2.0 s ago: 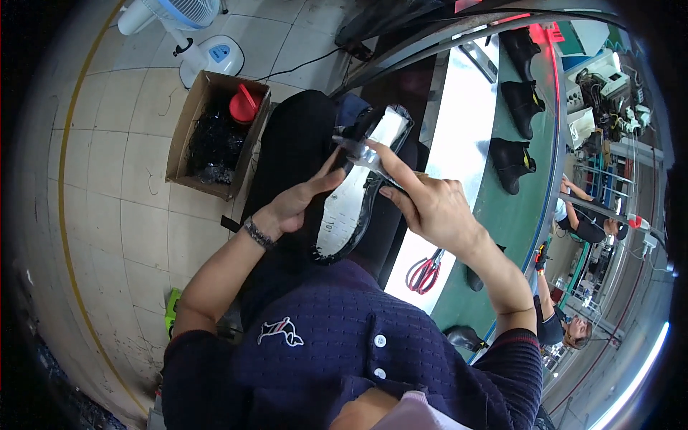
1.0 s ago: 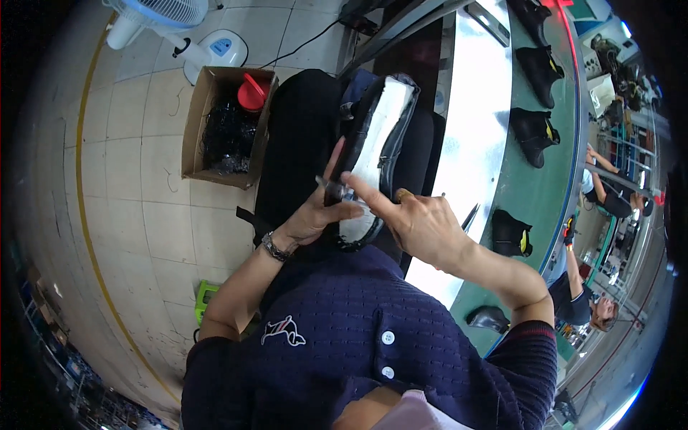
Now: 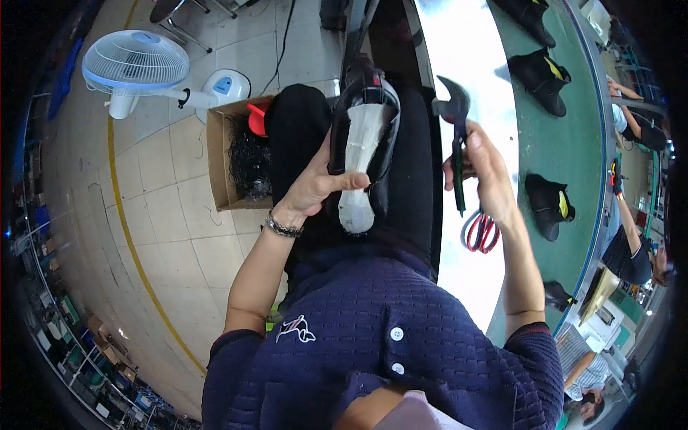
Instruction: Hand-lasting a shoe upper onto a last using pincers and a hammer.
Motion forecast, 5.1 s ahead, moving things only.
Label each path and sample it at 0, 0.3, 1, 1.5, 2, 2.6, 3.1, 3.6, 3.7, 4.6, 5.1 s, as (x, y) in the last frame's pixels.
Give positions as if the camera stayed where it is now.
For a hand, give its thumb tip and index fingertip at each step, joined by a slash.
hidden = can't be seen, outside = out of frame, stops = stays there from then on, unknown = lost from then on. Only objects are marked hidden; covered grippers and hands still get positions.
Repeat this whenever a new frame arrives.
black ankle boot on a last: (363, 148) (373, 163) (359, 156) (381, 202) (380, 217) (377, 199) (376, 206) (386, 218) (391, 219) (556, 166) (559, 167)
black ankle boot on a last: (548, 206) (548, 206) (548, 206) (548, 206) (548, 206) (548, 206) (548, 206) (548, 206) (548, 206) (548, 206) (573, 232)
green-handled lasting pincers: (458, 134) (474, 166) (460, 206) (424, 243) (419, 257) (415, 241) (416, 230) (467, 182) (478, 176) (483, 174) (483, 174)
left hand: (367, 177)/(358, 126) (365, 152)/(364, 125) (322, 200)/(337, 134) (392, 178)/(379, 154) (394, 184)/(386, 175) (383, 154)/(382, 157) (386, 168)/(383, 164) (349, 128)/(393, 162) (361, 124)/(399, 171) (425, 103)/(447, 122) (431, 124)/(446, 136)
right hand: (481, 133)/(452, 122) (443, 195)/(459, 140) (456, 218)/(429, 200) (416, 232)/(412, 259) (405, 252)/(421, 281) (398, 232)/(418, 266) (400, 237)/(430, 251) (460, 193)/(465, 189) (475, 191)/(480, 173) (547, 184)/(537, 178) (548, 200)/(551, 207)

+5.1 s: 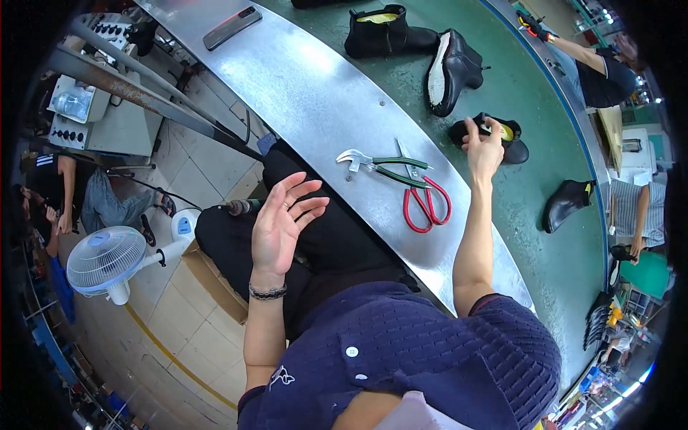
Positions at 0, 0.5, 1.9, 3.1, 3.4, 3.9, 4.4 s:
black ankle boot on a last: (495, 140) (467, 181) (253, 274) (260, 255) stops
green-handled lasting pincers: (378, 164) (378, 164) (384, 166) (243, 225) (234, 202) (243, 207) (248, 206)
black zip tie: hidden hidden (234, 260) (228, 225) (239, 219) (239, 226) (238, 234)
left hand: (271, 187)/(301, 176) (364, 245)/(354, 164) (242, 274)/(247, 256) (204, 208)/(203, 187) (209, 201)/(213, 182) (213, 206)/(213, 188) (215, 215)/(211, 195)
right hand: (471, 119)/(482, 121) (542, 139)/(531, 132) (394, 171)/(388, 150) (244, 235)/(250, 197) (235, 219)/(239, 184) (260, 231)/(238, 190) (272, 224)/(242, 188)

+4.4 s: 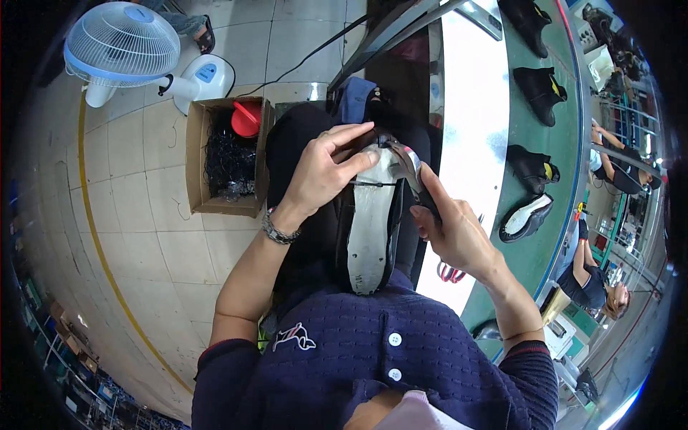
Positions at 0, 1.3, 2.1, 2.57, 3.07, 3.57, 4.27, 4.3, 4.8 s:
black ankle boot on a last: (371, 213) (372, 211) (387, 204) (381, 235) (382, 248) (377, 256) (367, 271) (368, 266) (360, 210)
green-handled lasting pincers: (415, 181) (449, 149) (444, 225) (422, 249) (425, 292) (413, 292) (453, 221) stops
black zip tie: (373, 184) (375, 180) hidden hidden hidden hidden hidden hidden (355, 175)
left hand: (371, 148)/(374, 123) (372, 150)/(368, 125) (368, 265)/(359, 178) (411, 225)/(396, 186) (406, 231)/(388, 218) (405, 245)/(380, 232) (358, 241)/(377, 229) (355, 232)/(375, 224) (337, 174)/(370, 177)
right hand: (418, 212)/(422, 162) (424, 179)/(446, 117) (389, 272)/(417, 212) (395, 284)/(413, 242) (414, 303)/(412, 281) (406, 295)/(407, 299) (447, 238)/(456, 218) (447, 234)/(457, 213) (372, 273)/(394, 204)

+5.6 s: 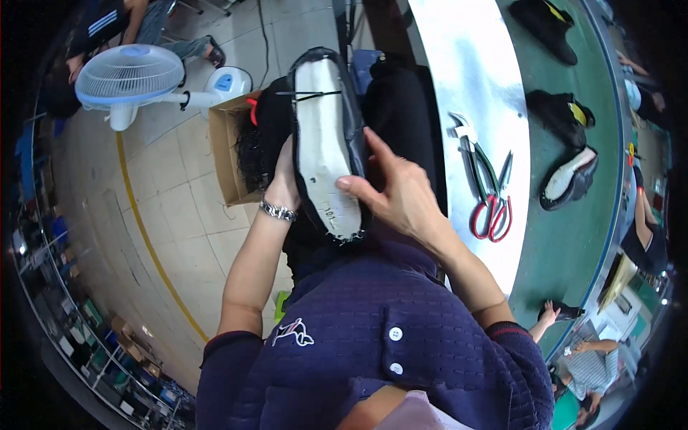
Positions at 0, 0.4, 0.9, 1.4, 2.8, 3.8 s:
black ankle boot on a last: (328, 145) (334, 146) (337, 145) (346, 143) (340, 127) (388, 43)
red-handled scissors: (496, 203) (496, 203) (497, 206) (502, 213) (475, 66) (482, 68)
left hand: (303, 118)/(334, 118) (299, 112)/(304, 105) (309, 129)/(302, 109) (319, 172)/(310, 189) (287, 87)/(285, 91) (404, 27)/(395, 3)
right hand: (339, 182)/(374, 126) (359, 121)/(370, 94) (485, 227)/(503, 219) (516, 250)/(481, 221) (471, 89)/(483, 76) (456, 159)/(471, 143)

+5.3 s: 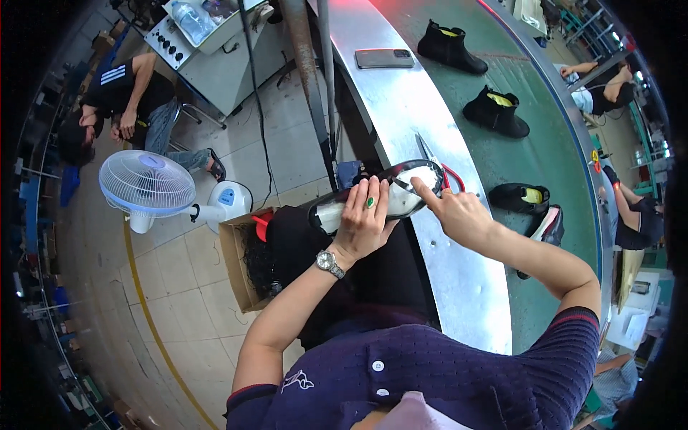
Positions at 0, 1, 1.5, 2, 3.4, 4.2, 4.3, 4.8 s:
black ankle boot on a last: (378, 197) (371, 192) (368, 194) (375, 187) (368, 188) (362, 191) (366, 188) (364, 196)
green-handled lasting pincers: (427, 193) (422, 156) (405, 170) (403, 172) (384, 188) (357, 172) (357, 182) (365, 169)
left hand: (392, 219)/(384, 181) (392, 207)/(379, 172) (390, 202)/(380, 175) (390, 200)/(377, 174) (365, 208)/(354, 179) (340, 219)/(332, 191) (344, 219)/(335, 196) (338, 226)/(332, 197)
right hand: (433, 209)/(419, 176) (420, 175)/(418, 139) (413, 183)/(402, 143) (412, 189)/(402, 150) (395, 199)/(374, 159) (368, 205)/(354, 159) (367, 209)/(355, 165) (377, 189)/(365, 154)

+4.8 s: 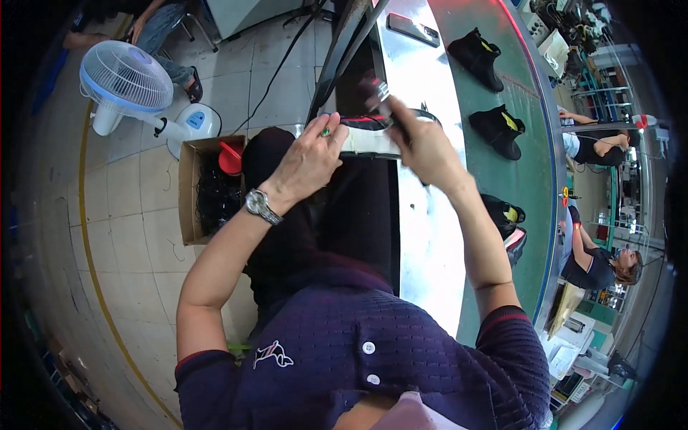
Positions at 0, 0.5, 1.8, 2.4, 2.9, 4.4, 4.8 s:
black ankle boot on a last: (371, 138) (306, 189) (324, 194) (323, 201) (318, 206) (327, 197) (326, 198)
green-handled lasting pincers: (387, 110) (384, 200) (338, 206) (330, 146) (332, 148) (335, 235) (312, 205)
left hand: (332, 159)/(341, 126) (297, 186)/(278, 170) (314, 169)/(322, 151) (321, 179)/(327, 157) (320, 188)/(323, 158) (308, 204)/(312, 175) (312, 221)/(311, 183)
right hand: (392, 132)/(391, 96) (379, 214)/(377, 175) (356, 231)/(329, 190) (349, 162)/(320, 121) (343, 174)/(318, 130) (364, 242)/(318, 218) (337, 216)/(296, 181)

